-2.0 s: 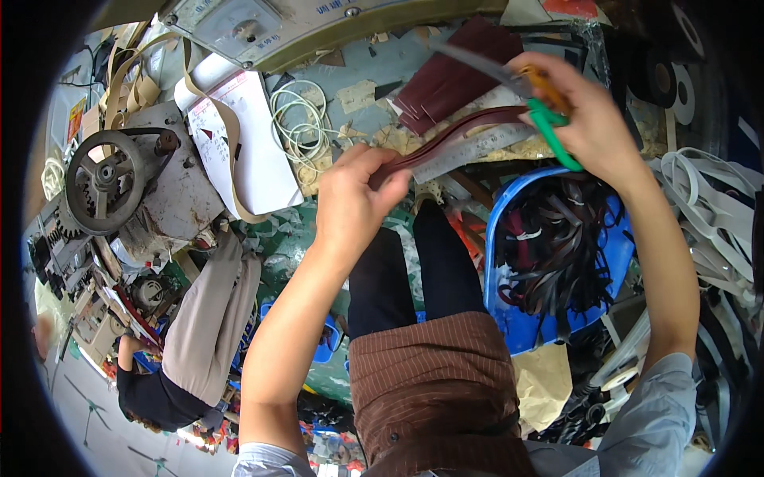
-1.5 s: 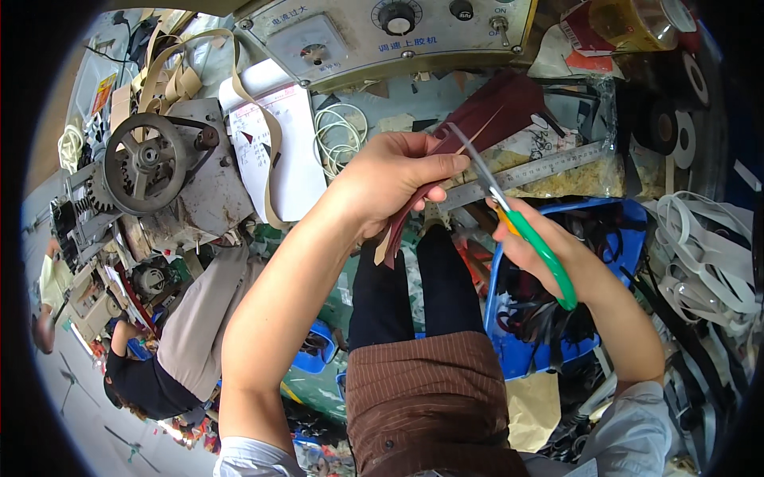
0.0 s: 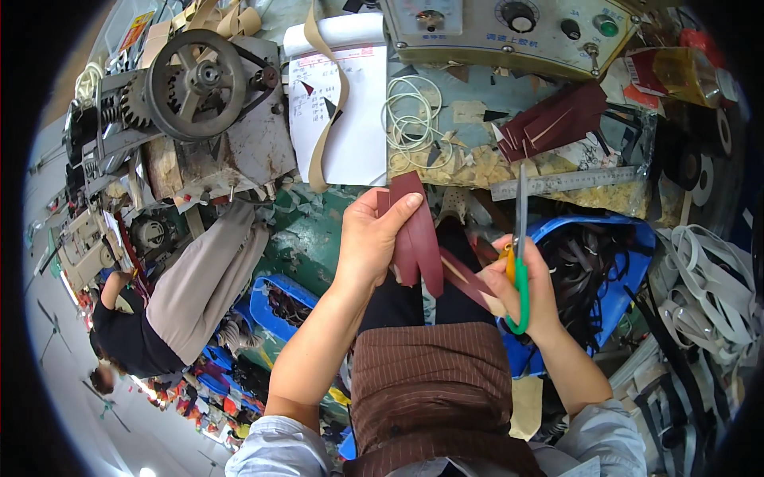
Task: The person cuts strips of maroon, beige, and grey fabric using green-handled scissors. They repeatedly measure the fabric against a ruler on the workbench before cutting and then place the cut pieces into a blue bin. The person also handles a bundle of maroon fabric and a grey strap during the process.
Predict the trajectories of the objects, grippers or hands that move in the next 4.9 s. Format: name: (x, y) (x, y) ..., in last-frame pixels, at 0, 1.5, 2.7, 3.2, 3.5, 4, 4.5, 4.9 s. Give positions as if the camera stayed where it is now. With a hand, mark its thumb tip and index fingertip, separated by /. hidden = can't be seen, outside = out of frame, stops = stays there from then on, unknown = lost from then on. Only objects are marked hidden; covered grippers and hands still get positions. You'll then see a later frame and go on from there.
green and orange handled scissors: (519, 247) (409, 142) stops
bunch of long beige strips: (335, 107) (302, 281) (107, 359) hidden (156, 305) (112, 378) (72, 309) hidden
left hand: (413, 193)/(414, 194) (322, 315)/(310, 260) (87, 284)/(75, 266) (151, 414)/(155, 411) outside (98, 417)/(92, 404) (64, 299)/(68, 287) unknown
right hand: (486, 274)/(500, 245) (390, 331)/(365, 319) unknown

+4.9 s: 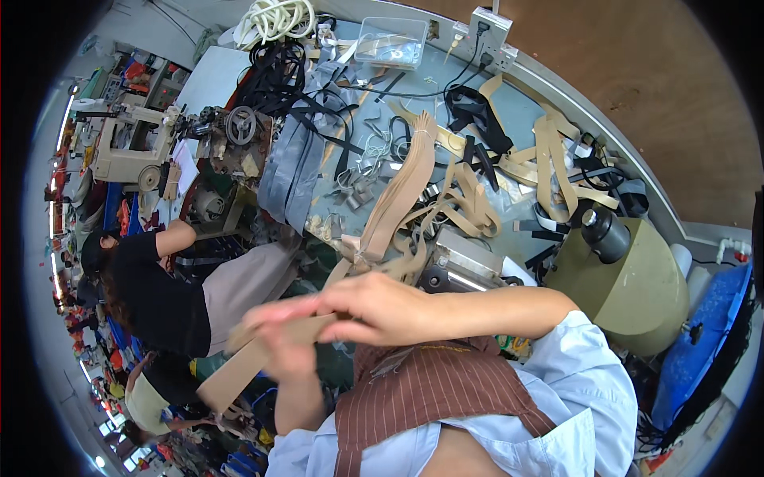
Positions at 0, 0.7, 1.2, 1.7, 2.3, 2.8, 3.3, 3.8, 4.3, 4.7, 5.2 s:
bunch of long beige strips: (269, 348) (229, 432) (251, 371) (284, 390) outside outside outside outside outside outside outside
right hand: (335, 337)/(331, 310) (457, 195)/(462, 190) (383, 308)/(360, 313) (321, 415)/(299, 398) outside outside outside outside outside outside outside

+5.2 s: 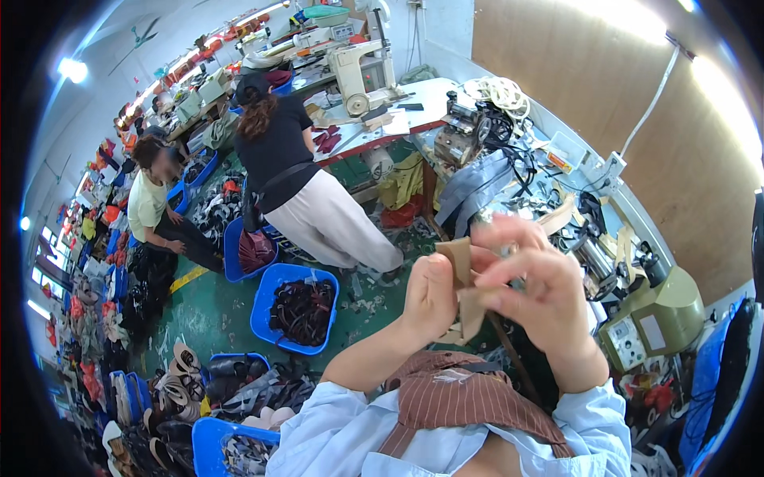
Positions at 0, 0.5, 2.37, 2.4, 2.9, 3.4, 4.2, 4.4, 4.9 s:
green and orange handled scissors: hidden hidden (587, 351) (588, 354) (585, 391) (579, 398) (594, 366) (599, 366) (606, 391)
bunch of long beige strips: (462, 286) (500, 289) (564, 361) (566, 361) (576, 381) (574, 381) (562, 389) (568, 384) (558, 369)
steel ruler: hidden hidden (597, 397) (597, 397) (597, 397) (597, 397) (597, 397) (606, 397) (600, 374)
left hand: (435, 255)/(490, 256) (481, 271)/(530, 273) (566, 360)/(564, 368) (569, 361)/(566, 369) (580, 380)/(574, 387) (578, 379)/(572, 388) (566, 387)/(561, 394) (572, 382)/(568, 388) (563, 368)/(559, 373)
right hand: (480, 302)/(487, 286) (516, 269)/(510, 260) (576, 369)/(592, 355) (577, 374)/(590, 360) (571, 411)/(573, 394) (565, 410)/(567, 405) (589, 374)/(593, 366) (592, 377)/(600, 367) (593, 400)/(604, 394)

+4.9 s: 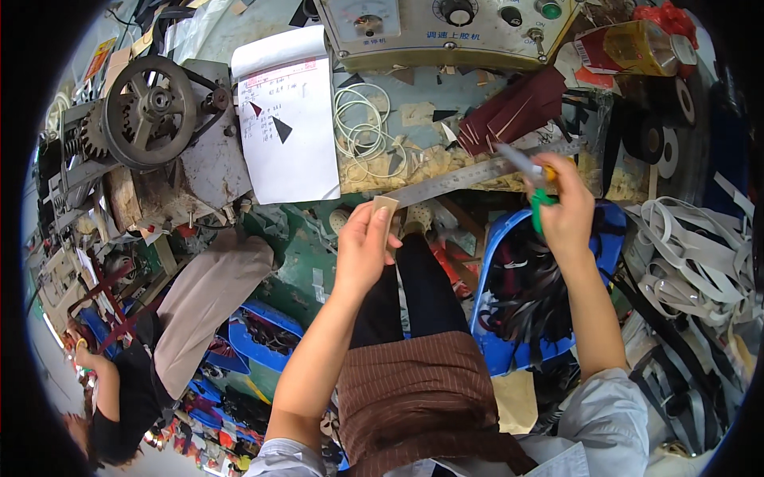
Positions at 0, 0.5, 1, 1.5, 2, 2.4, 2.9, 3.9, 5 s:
green and orange handled scissors: (536, 175) (509, 209) (447, 257) (473, 141) (469, 137) (474, 140) (477, 145) (405, 186) (468, 133)
bunch of long beige strips: (383, 215) (392, 250) (418, 287) (411, 179) (410, 174) (410, 175) (415, 175) (364, 153) (411, 179)
left hand: (385, 207)/(396, 208) (388, 253)/(402, 248) (423, 306)/(425, 291) (366, 206)/(357, 203) (370, 197)/(363, 186) (373, 197)/(363, 185) (373, 201)/(365, 185) (370, 160)/(372, 170) (374, 205)/(365, 199)
right hand: (531, 182)/(544, 153) (470, 243)/(479, 191) (448, 277)/(436, 236) (491, 155)/(476, 128) (474, 153)/(468, 121) (478, 153)/(472, 125) (482, 160)/(475, 131) (388, 214)/(413, 211) (478, 146)/(462, 113)

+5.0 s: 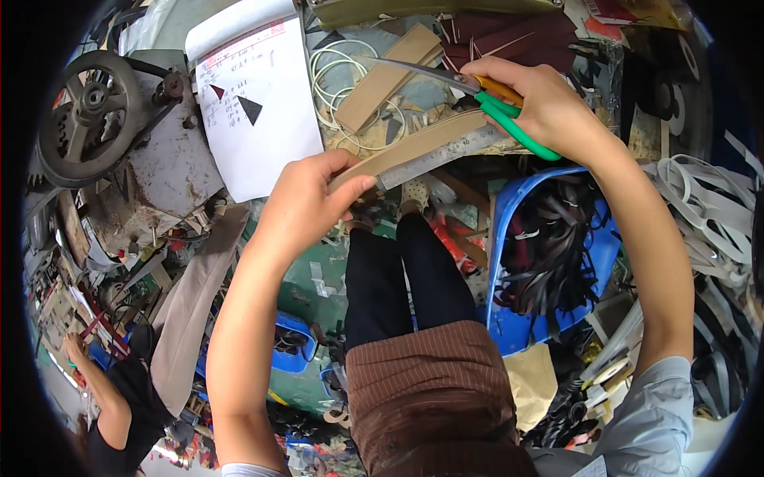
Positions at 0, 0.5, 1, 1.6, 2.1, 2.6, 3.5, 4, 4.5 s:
green and orange handled scissors: (475, 88) (481, 87) (487, 90) (437, 168) (411, 150) (458, 81) (468, 90) (475, 92) (477, 191)
bunch of long beige strips: (412, 148) (414, 145) (419, 142) (361, 107) (355, 107) (422, 202) (412, 146) (413, 144) (372, 94)
left hand: (371, 184)/(358, 178) (368, 178)/(357, 167) (370, 177)/(359, 164) (358, 129)/(363, 135) (357, 113)/(361, 126) (427, 222)/(382, 102) (367, 180)/(355, 168) (369, 178)/(356, 165) (360, 127)/(360, 138)
right hand: (487, 102)/(466, 65) (486, 107)/(475, 72) (490, 108)/(478, 72) (437, 216)/(439, 195) (401, 179)/(413, 180) (461, 182)/(432, 109) (482, 106)/(467, 77) (484, 110)/(471, 77) (484, 247)/(477, 182)

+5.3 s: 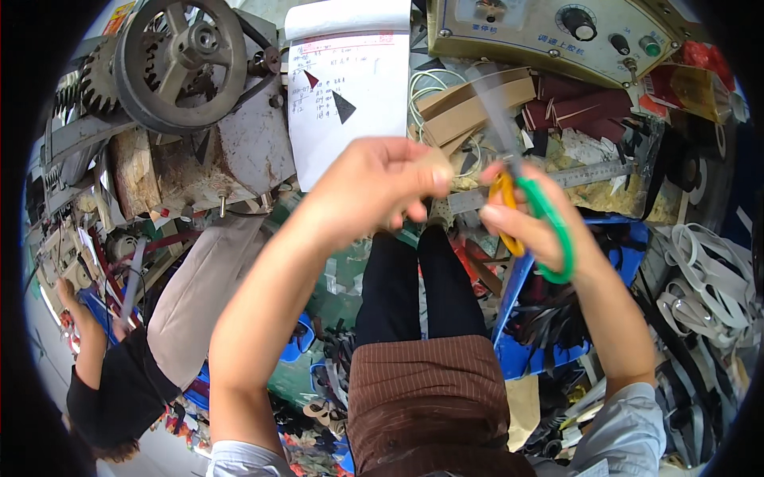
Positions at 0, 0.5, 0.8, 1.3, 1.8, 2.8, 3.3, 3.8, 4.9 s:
green and orange handled scissors: (513, 165) (571, 132) (539, 136) (542, 140) (556, 143) (480, 179) (547, 198) (541, 140) (545, 147)
bunch of long beige strips: (432, 171) (483, 192) (481, 179) (478, 177) (489, 174) (429, 136) (496, 255) (479, 179) (480, 178)
left hand: (452, 177)/(437, 155) (432, 237)/(434, 204) (439, 200)/(428, 190) (432, 198)/(423, 185) (439, 198)/(429, 186) (446, 142)/(445, 151) (491, 279)/(486, 178) (433, 203)/(421, 194) (434, 203)/(420, 190)
right hand: (484, 214)/(485, 190) (559, 176)/(545, 138) (548, 156)/(539, 118) (547, 157)/(540, 124) (558, 158)/(556, 123) (471, 207)/(474, 199) (532, 241)/(518, 192) (548, 159)/(539, 126) (549, 159)/(544, 133)

